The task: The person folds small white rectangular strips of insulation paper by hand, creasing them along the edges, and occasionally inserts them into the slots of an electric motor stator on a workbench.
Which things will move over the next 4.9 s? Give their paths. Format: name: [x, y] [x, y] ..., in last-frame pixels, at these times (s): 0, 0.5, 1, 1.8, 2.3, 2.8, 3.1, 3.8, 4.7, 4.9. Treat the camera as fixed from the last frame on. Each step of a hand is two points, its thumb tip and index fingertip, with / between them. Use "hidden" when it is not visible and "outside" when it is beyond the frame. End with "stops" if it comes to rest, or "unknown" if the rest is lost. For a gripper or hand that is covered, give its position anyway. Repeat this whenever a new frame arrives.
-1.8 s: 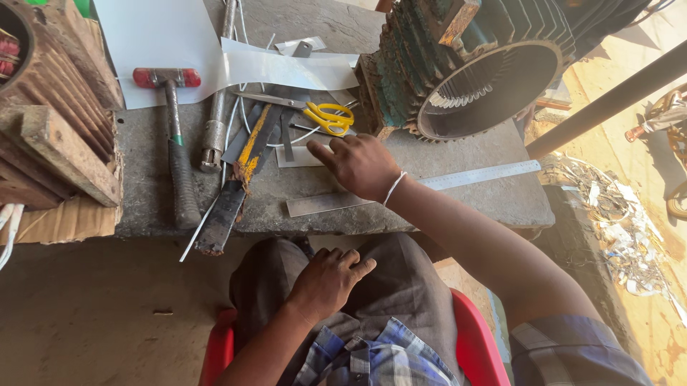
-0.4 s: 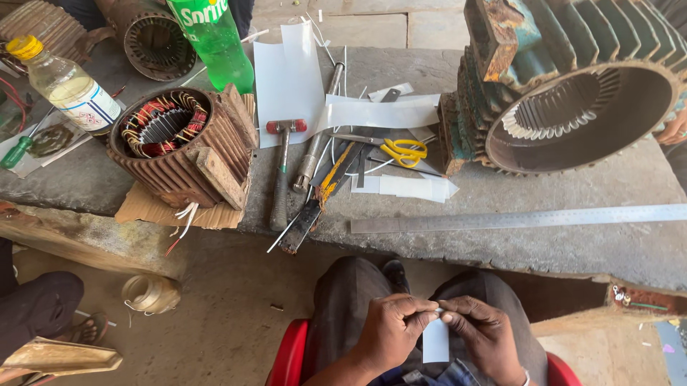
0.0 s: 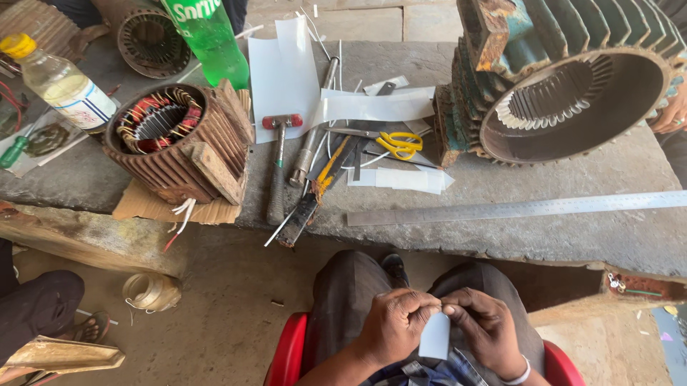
small white insulation paper strip: [435, 336] [440, 331] [429, 324] [429, 328] [422, 325] [418, 317] [420, 317] [428, 311] [420, 320] [425, 326]
left hand: [441, 306]/[438, 301] [437, 313]/[438, 307] [433, 312]/[435, 310] [431, 308]/[433, 306] [429, 311]/[430, 310] [424, 304]/[425, 301] [425, 307]/[424, 304] [422, 300]/[419, 297] [416, 292]/[413, 287] [421, 304]/[420, 296]
right hand: [447, 309]/[443, 308] [450, 311]/[450, 307] [448, 311]/[442, 311] [446, 313]/[441, 312] [441, 308]/[433, 307] [435, 306]/[430, 306] [437, 306]/[432, 305] [436, 306]/[430, 298] [426, 301]/[421, 295] [434, 312]/[429, 302]

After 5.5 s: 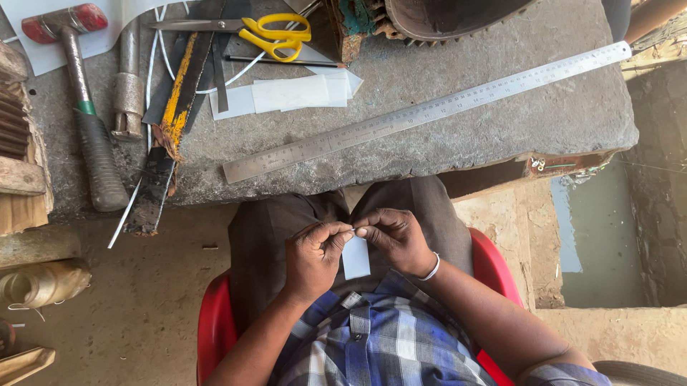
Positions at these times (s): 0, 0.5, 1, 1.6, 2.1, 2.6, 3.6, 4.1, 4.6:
small white insulation paper strip: [355, 255] [352, 245] [351, 246] [367, 260] [391, 272] [338, 239] [330, 221] [318, 211] [295, 252]
long steel ruler: [432, 110] [432, 110] [432, 110] [432, 110] [432, 110] [432, 110] [432, 110] [432, 110] [415, 132]
left hand: [351, 232]/[348, 227] [349, 233]/[350, 228] [345, 237]/[347, 236] [368, 251]/[367, 251] [385, 275]/[377, 272] [340, 227]/[335, 225] [319, 220]/[321, 219] [313, 210]/[310, 208] [292, 256]/[291, 256]
right hand: [360, 232]/[356, 230] [361, 229]/[357, 226] [362, 232]/[359, 230] [382, 247]/[377, 247] [392, 272]/[395, 269] [487, 360]/[487, 348] [511, 316]/[528, 307] [516, 317]/[524, 305] [251, 201]/[232, 159]

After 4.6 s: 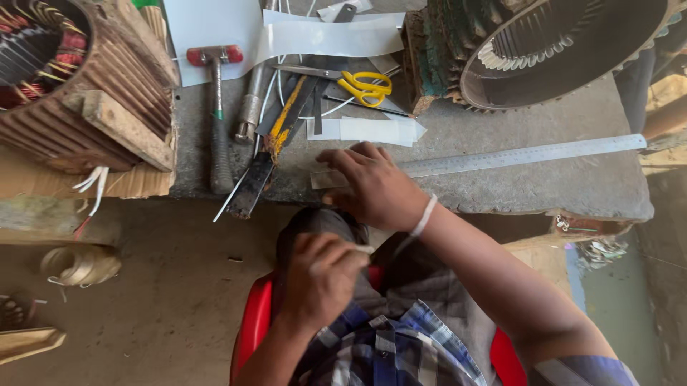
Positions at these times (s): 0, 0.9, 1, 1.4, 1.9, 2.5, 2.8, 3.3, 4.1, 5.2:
small white insulation paper strip: [363, 250] [363, 179] [365, 177] [374, 167] [374, 169] [377, 168] [378, 162] [383, 172] [373, 167] [360, 245]
long steel ruler: [481, 161] [515, 147] [511, 147] [537, 151] [547, 146] [547, 147] [551, 146] [562, 149] [537, 142] [470, 150]
left hand: [360, 253]/[359, 253] [404, 215]/[393, 190] [403, 208]/[396, 182] [388, 199]/[400, 174] [391, 199]/[402, 176] [390, 196]/[398, 174] [395, 200]/[390, 171] [396, 206]/[391, 177] [382, 202]/[400, 175] [356, 237]/[354, 226]
right hand: [336, 200]/[330, 163] [433, 161]/[414, 143] [432, 162]/[411, 143] [418, 164]/[410, 148] [410, 167]/[397, 151] [409, 163]/[397, 146] [424, 184]/[409, 166] [426, 168]/[417, 154] [399, 152]/[390, 138] [354, 180]/[342, 154]

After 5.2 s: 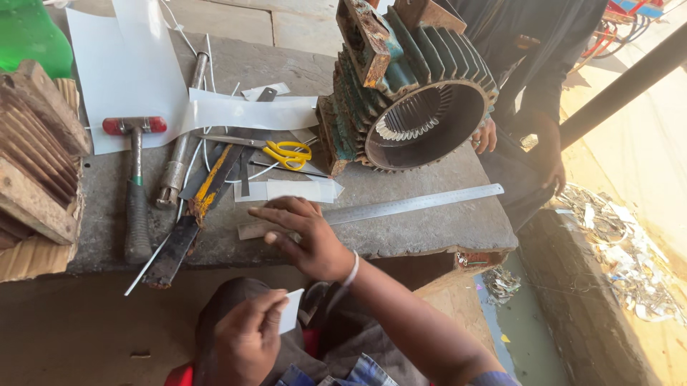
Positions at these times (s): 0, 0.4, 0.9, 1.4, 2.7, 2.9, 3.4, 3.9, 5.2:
small white insulation paper strip: [288, 311] [312, 311] [293, 302] [357, 243] [426, 137] [434, 125] hidden hidden hidden
long steel ruler: [376, 210] [353, 209] stops
left hand: [282, 303]/[280, 292] [297, 311]/[295, 306] [297, 315]/[290, 286] [317, 320]/[306, 287] [328, 342]/[331, 322] [328, 344]/[332, 324] [327, 346]/[331, 328] [325, 350]/[330, 329] [322, 350]/[324, 332]
right hand: [276, 245]/[263, 221] [321, 300]/[314, 303] [298, 335]/[290, 307] [351, 250]/[356, 226] [429, 129]/[428, 114] [434, 139]/[437, 135] [434, 131]/[433, 131] [432, 119]/[427, 114] [284, 203]/[268, 170]

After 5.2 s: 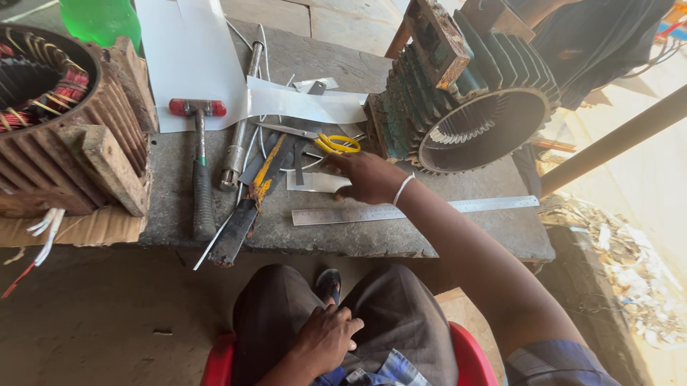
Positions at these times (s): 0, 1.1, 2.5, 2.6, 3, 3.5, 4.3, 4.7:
small white insulation paper strip: hidden [322, 182] [366, 334] [370, 334] [379, 333] [378, 331] [364, 339] [362, 340]
left hand: [354, 344]/[355, 327] [346, 338]/[348, 321] [360, 315]/[357, 307] [364, 315]/[361, 306] [371, 312]/[370, 306] [373, 317]/[369, 309] [355, 324]/[357, 321] [356, 325]/[358, 323]
right hand: [333, 196]/[321, 162] [342, 180]/[343, 179] [371, 319]/[365, 311] [372, 316]/[365, 308] [378, 313]/[373, 310] [378, 311]/[374, 310] [371, 316]/[364, 318] [373, 319]/[365, 323]

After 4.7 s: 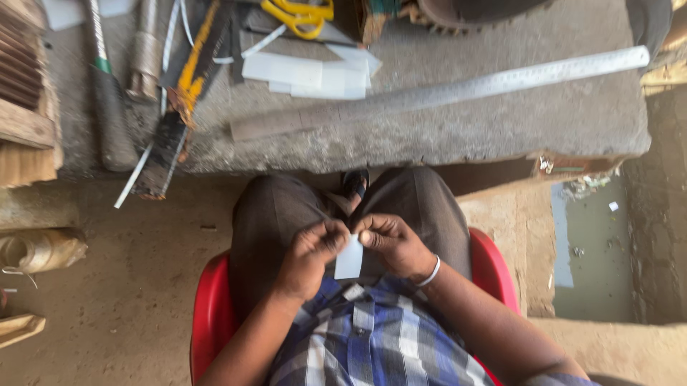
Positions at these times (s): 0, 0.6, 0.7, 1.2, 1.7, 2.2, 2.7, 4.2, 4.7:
small white insulation paper strip: [349, 257] [353, 260] [356, 261] [361, 256] [388, 199] [364, 253] [363, 249] [368, 248] [362, 245]
left hand: [345, 241]/[347, 239] [354, 245]/[353, 244] [357, 244]/[356, 244] [351, 238]/[350, 240] [356, 256]/[351, 236] [350, 227]/[349, 212] [354, 227]/[354, 218] [357, 235]/[354, 228] [355, 233]/[356, 229]
right hand: [365, 236]/[356, 239] [367, 242]/[364, 241] [368, 244]/[366, 243] [373, 237]/[364, 235] [399, 203]/[403, 181] [365, 229]/[360, 219] [369, 226]/[365, 224] stops

